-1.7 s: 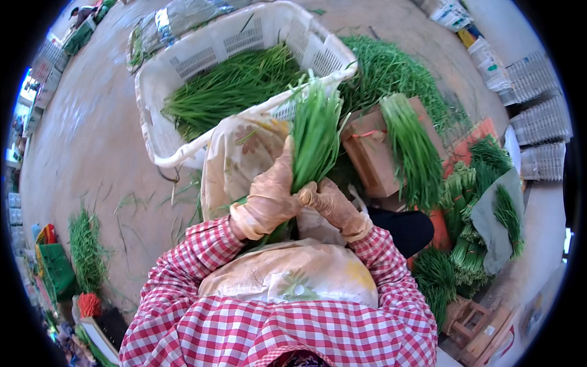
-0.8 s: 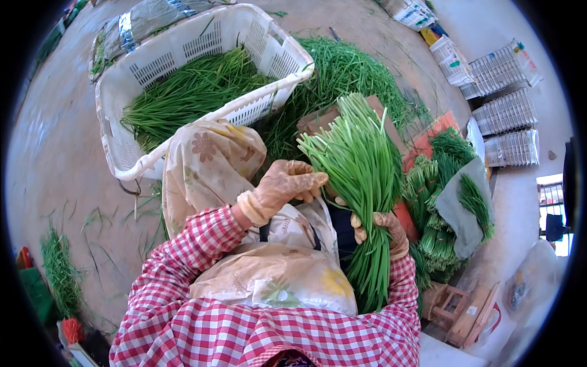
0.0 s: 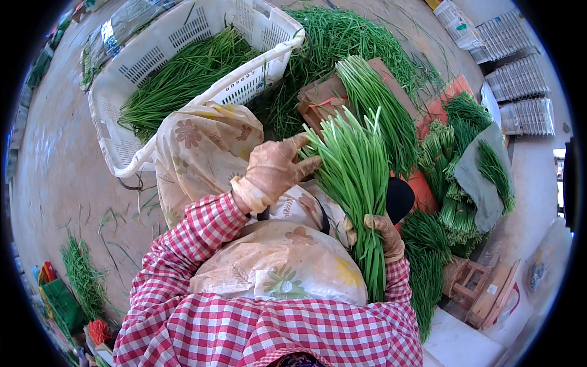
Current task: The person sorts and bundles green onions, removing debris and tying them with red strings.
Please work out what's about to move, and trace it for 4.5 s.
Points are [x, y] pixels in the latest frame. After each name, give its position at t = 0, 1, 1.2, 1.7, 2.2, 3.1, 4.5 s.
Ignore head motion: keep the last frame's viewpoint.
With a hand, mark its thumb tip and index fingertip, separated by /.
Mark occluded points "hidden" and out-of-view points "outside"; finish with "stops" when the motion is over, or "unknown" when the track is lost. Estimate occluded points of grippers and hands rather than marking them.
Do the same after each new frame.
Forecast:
bunch of green onions: [361, 193] [354, 193] [379, 199] [372, 193] [347, 186] [341, 188] [392, 199]
left hand: [312, 159]/[309, 145] [301, 164]/[289, 164] [258, 108]/[251, 112] [311, 164]/[332, 157] [311, 135]/[322, 128] [317, 151]/[316, 138] [280, 159]/[272, 148]
right hand: [370, 218]/[350, 210] [351, 219]/[349, 205] [392, 224]/[365, 211] [384, 220]/[345, 203] [344, 218]/[336, 204] [342, 224]/[337, 205] [401, 226]/[372, 200]

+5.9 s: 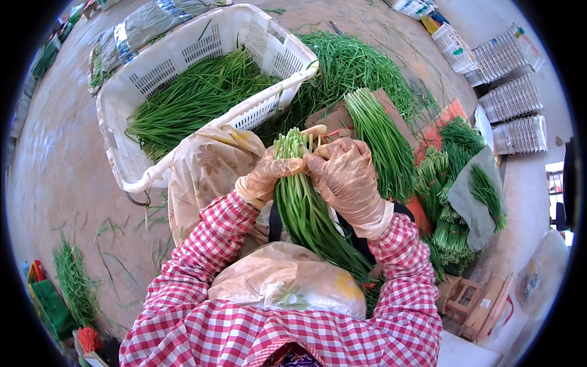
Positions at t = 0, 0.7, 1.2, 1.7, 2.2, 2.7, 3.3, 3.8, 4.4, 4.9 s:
bunch of green onions: [307, 211] [292, 205] [237, 182] [196, 174] [182, 145] [317, 112] [359, 126] [421, 115] [427, 151] [389, 114]
left hand: [302, 165]/[322, 131] [270, 146]/[293, 128] [164, 114]/[170, 81] [86, 138]/[90, 148] [104, 52]/[141, 18] [350, 189]/[358, 179] [412, 71]/[400, 76] [345, 24]/[353, 35] [315, 199]/[311, 195] [331, 143]/[337, 139]
right hand: [315, 168]/[308, 150] [294, 153]/[304, 145] [313, 171]/[312, 174] [345, 165]/[340, 169] [277, 221]/[277, 185] [315, 178]/[321, 160] [321, 147]/[353, 85] [422, 129]/[433, 101] [422, 156]/[429, 143] [389, 127]/[402, 108]

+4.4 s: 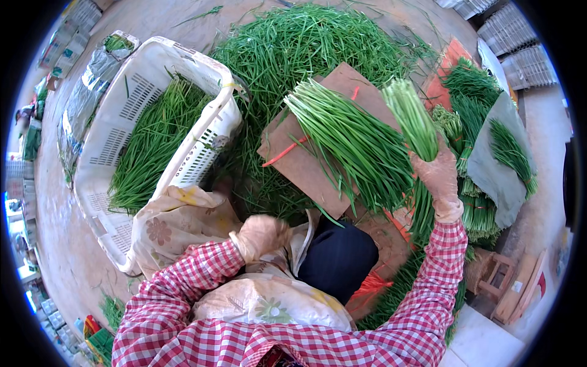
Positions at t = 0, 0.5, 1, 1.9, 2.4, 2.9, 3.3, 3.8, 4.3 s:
bunch of green onions: [422, 142] [354, 105] [346, 132] [343, 134] [355, 134] [346, 145] [341, 145] [331, 137] [334, 139]
second bunch of green onions: [353, 139] [353, 139] [353, 139] [337, 137] [358, 135] [344, 148] [338, 148] [329, 139] [332, 139]
red string: [289, 150] [300, 145] [285, 154] [285, 154] [285, 154] [354, 95] [336, 82] [285, 152] [292, 147]
left hand: [286, 233]/[283, 227] [294, 159]/[300, 153] [236, 246]/[235, 244] [353, 191]/[345, 185] [345, 109]/[347, 92] [347, 116]/[337, 116] [344, 113]/[335, 114] [259, 151]/[267, 143] [273, 154]/[295, 157]
right hand: [414, 153]/[423, 129] [357, 125]/[372, 90] [317, 144]/[350, 106] [313, 148]/[344, 106] [315, 148]/[340, 112] [349, 102]/[360, 104] [331, 91]/[333, 93] [330, 90]/[327, 92] [330, 91]/[327, 93]

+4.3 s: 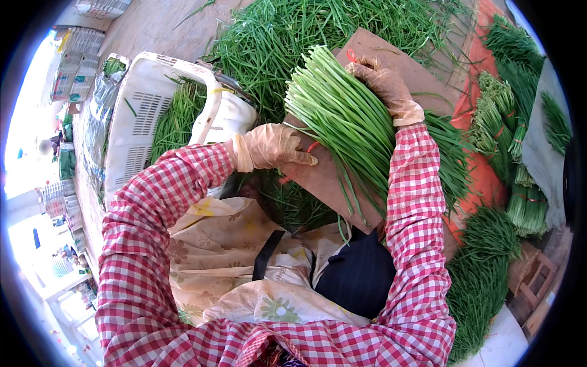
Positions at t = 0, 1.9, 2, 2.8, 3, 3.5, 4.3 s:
bunch of green onions: [365, 128] [374, 150] [373, 149] [372, 148] [374, 148] [375, 147] [379, 151]
second bunch of green onions: [360, 135] [372, 157] [372, 156] [371, 155] [373, 155] [373, 153] [379, 157]
red string: [312, 147] [350, 102] [347, 102] [345, 104] [344, 107] [342, 110] [341, 140]
left hand: [293, 155]/[318, 157] [344, 106]/[346, 118] [344, 105]/[345, 118] [350, 111]/[349, 117] [348, 111]/[348, 117] [341, 110]/[331, 101] [325, 98]/[321, 56]
right hand: [351, 67]/[349, 70] [351, 110]/[346, 104] [349, 111]/[344, 105] [347, 114]/[341, 106] [347, 115]/[343, 106] [351, 120]/[341, 111] [356, 114]/[349, 113]

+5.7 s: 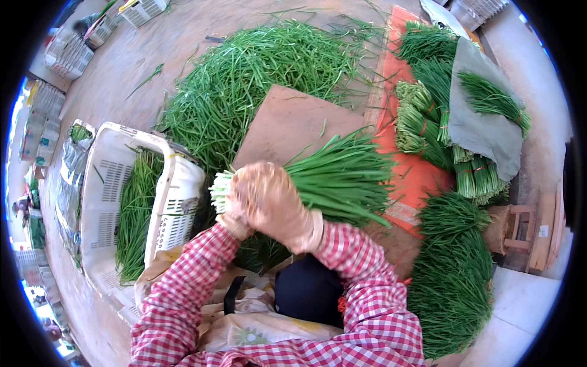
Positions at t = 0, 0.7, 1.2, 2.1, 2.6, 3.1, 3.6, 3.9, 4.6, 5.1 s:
bunch of green onions: [307, 183] [309, 159] [363, 111] [362, 132] [312, 155] [314, 164] [317, 160] [321, 159] [329, 175] [334, 167]
second bunch of green onions: [307, 188] [310, 164] [364, 118] [363, 137] [312, 161] [315, 169] [319, 164] [322, 164] [329, 180] [335, 172]
red string: hidden [264, 174] [259, 168] [287, 157] [279, 165] [280, 166] [282, 166] [292, 176] [304, 191] [290, 197]
left hand: [274, 201]/[273, 173] [258, 150]/[256, 163] [263, 138]/[263, 125] [268, 136]/[278, 140] [260, 131]/[276, 115] [259, 146]/[267, 118] [282, 181]/[271, 154] [293, 185]/[275, 163] [297, 225]/[263, 175] [293, 221]/[258, 183]
right hand: [246, 188]/[242, 174] [251, 204]/[252, 196] [280, 197]/[283, 169] [271, 186]/[262, 180] [416, 157]/[388, 123] [280, 161]/[273, 157] [275, 182]/[272, 189] [299, 220]/[295, 214] [356, 98]/[360, 103] [312, 182]/[296, 158]

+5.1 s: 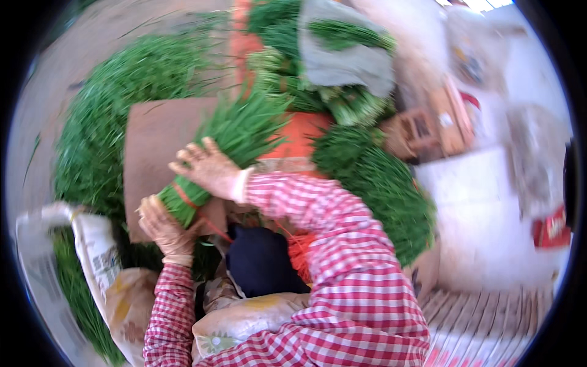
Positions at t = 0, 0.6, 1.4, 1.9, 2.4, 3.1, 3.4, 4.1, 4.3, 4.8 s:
bunch of green onions: [216, 156] [252, 198] [351, 158] [347, 149] [347, 149] [347, 149] [347, 149] [347, 149] hidden hidden
second bunch of green onions: [217, 159] [253, 203] [353, 161] [348, 152] [348, 152] [348, 152] [348, 152] [348, 152] hidden hidden
red string: [185, 197] [263, 192] [390, 143] [386, 144] [386, 144] hidden hidden hidden hidden hidden
red string: hidden hidden hidden hidden hidden [190, 250] [126, 162] [159, 186] stops
left hand: [200, 218]/[153, 198] [140, 230]/[137, 223] [140, 228]/[137, 224] [155, 228]/[148, 217] [278, 225]/[274, 208] [169, 228]/[192, 218] [132, 165]/[142, 179] [35, 252]/[36, 235] [64, 335]/[62, 322] outside
right hand: [197, 176]/[175, 161] [260, 219]/[269, 202] [384, 151]/[383, 154] [289, 236]/[288, 225] [330, 222]/[318, 227] [319, 230]/[321, 221] [299, 225]/[302, 219] [217, 191]/[220, 182] [200, 173]/[212, 166] [124, 181]/[124, 161]

